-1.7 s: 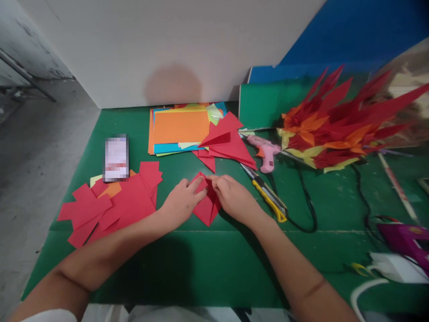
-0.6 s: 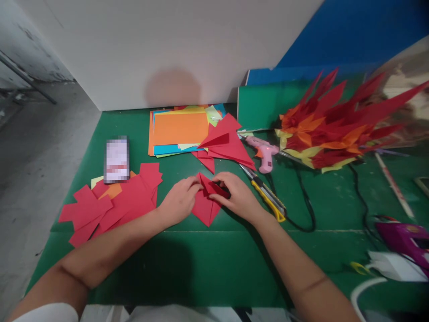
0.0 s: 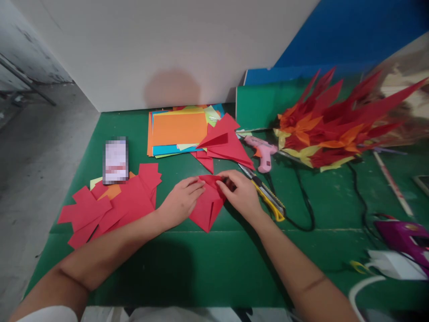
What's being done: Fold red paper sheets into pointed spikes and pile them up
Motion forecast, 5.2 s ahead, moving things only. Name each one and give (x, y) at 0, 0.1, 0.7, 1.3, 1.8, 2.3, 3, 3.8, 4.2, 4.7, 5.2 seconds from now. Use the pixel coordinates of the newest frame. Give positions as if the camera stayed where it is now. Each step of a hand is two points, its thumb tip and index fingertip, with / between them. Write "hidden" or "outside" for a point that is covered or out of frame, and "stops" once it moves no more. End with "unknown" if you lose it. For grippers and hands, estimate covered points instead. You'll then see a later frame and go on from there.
left hand: (197, 195)/(207, 190) (198, 195)/(206, 189) (196, 194)/(207, 183) (197, 194)/(205, 182) (196, 194)/(207, 183) (195, 194)/(208, 184) (178, 173)/(187, 161) (190, 187)/(201, 183) (194, 193)/(204, 184) stops
right hand: (219, 181)/(216, 179) (220, 180)/(215, 180) (221, 185)/(212, 187) (222, 187)/(213, 189) (223, 187)/(213, 189) (223, 187)/(214, 189) (219, 187)/(207, 182) (219, 187)/(207, 182) (219, 186)/(206, 183) (220, 186)/(207, 184) (219, 185)/(205, 178)

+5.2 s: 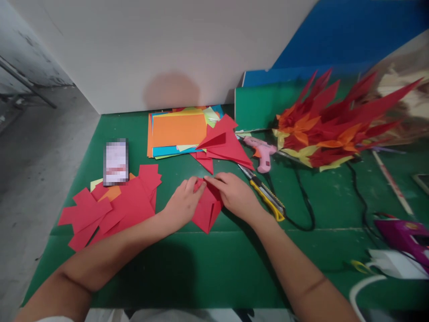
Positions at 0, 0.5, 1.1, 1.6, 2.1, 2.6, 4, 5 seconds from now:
left hand: (192, 196)/(204, 182) (193, 196)/(204, 183) (193, 197)/(205, 183) (193, 196)/(205, 185) (191, 194)/(204, 184) (194, 194)/(206, 184) (187, 182)/(187, 173) (190, 185)/(192, 190)
right hand: (219, 185)/(205, 179) (218, 185)/(199, 177) (235, 184)/(222, 188) (216, 185)/(213, 177) (217, 187)/(214, 183) (213, 191)/(210, 185) (214, 188)/(205, 181) (214, 189)/(202, 179)

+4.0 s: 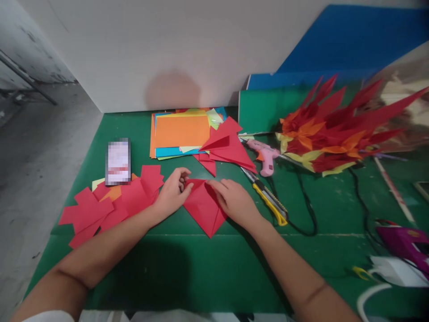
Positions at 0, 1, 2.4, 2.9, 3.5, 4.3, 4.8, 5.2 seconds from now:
left hand: (190, 184)/(190, 175) (193, 187)/(194, 192) (190, 194)/(190, 197) stops

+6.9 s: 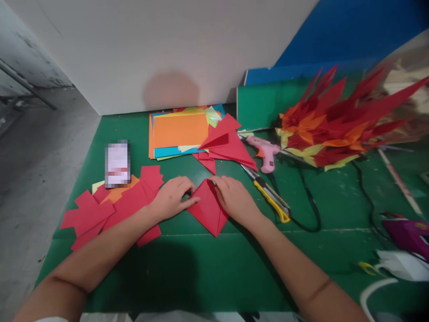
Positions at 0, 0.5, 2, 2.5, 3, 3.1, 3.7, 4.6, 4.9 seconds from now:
folded red paper: (210, 207) (210, 207) (210, 207) (210, 208) (209, 206) (207, 191) (201, 189) (198, 199) (197, 198)
left hand: (198, 195)/(193, 194) (200, 201)/(201, 195) (201, 209)/(194, 197) (201, 208)/(198, 201) (197, 201)/(197, 203) (193, 192)/(194, 194) (186, 182)/(184, 180) (186, 203)/(185, 202) (201, 223)/(188, 202)
right hand: (216, 188)/(209, 180) (216, 188)/(208, 177) (218, 188)/(207, 179) (215, 190)/(208, 182) (216, 188)/(215, 173) (218, 185)/(212, 179) (217, 189)/(210, 186) (212, 200)/(208, 201) (201, 215)/(209, 211)

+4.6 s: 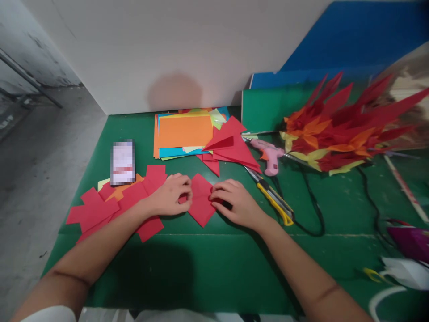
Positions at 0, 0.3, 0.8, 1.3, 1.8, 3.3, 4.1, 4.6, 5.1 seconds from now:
folded red paper: (201, 199) (200, 198) (200, 198) (205, 200) (205, 200) (205, 189) (205, 192) (206, 196) (212, 191)
left hand: (190, 203)/(188, 202) (203, 223)/(191, 202) (207, 229)/(194, 202) (202, 222)/(190, 202) (202, 228)/(198, 192) (198, 199)/(192, 188) (200, 201)/(204, 181) (198, 197)/(201, 182) (194, 186)/(190, 179)
right hand: (215, 201)/(211, 202) (204, 216)/(211, 212) (202, 221)/(211, 213) (221, 193)/(213, 193) (225, 188)/(216, 190) (219, 190)/(214, 185) (214, 195)/(209, 184) (216, 194)/(213, 196) (216, 192)/(213, 190)

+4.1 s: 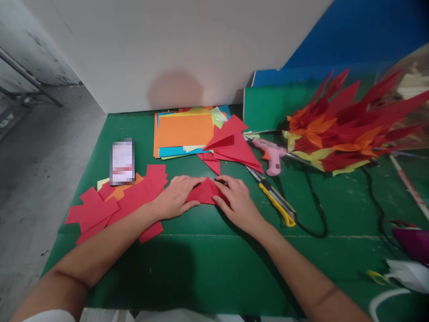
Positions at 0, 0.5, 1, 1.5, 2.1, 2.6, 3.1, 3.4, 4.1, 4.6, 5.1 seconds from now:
folded red paper: (206, 192) (206, 196) (213, 191) (218, 186) (214, 187) (209, 179) (207, 180) (210, 180) (211, 179) (209, 177) (210, 175)
left hand: (200, 201)/(205, 181) (199, 197)/(202, 182) (195, 187)/(191, 179) (187, 185)/(184, 167) (192, 192)/(184, 173) (190, 182)/(186, 181) (185, 184)/(192, 183) (190, 187)/(196, 184) (190, 187)/(192, 187) (192, 188)/(184, 191) (189, 184)/(180, 179)
right hand: (214, 195)/(210, 184) (217, 194)/(214, 196) (217, 192)/(214, 190) (221, 184)/(217, 184) (217, 185)/(215, 185) (219, 179)/(214, 165) (216, 187)/(207, 185) (218, 184)/(211, 181) (216, 189)/(215, 192) (220, 180)/(217, 186) (221, 179)/(219, 181)

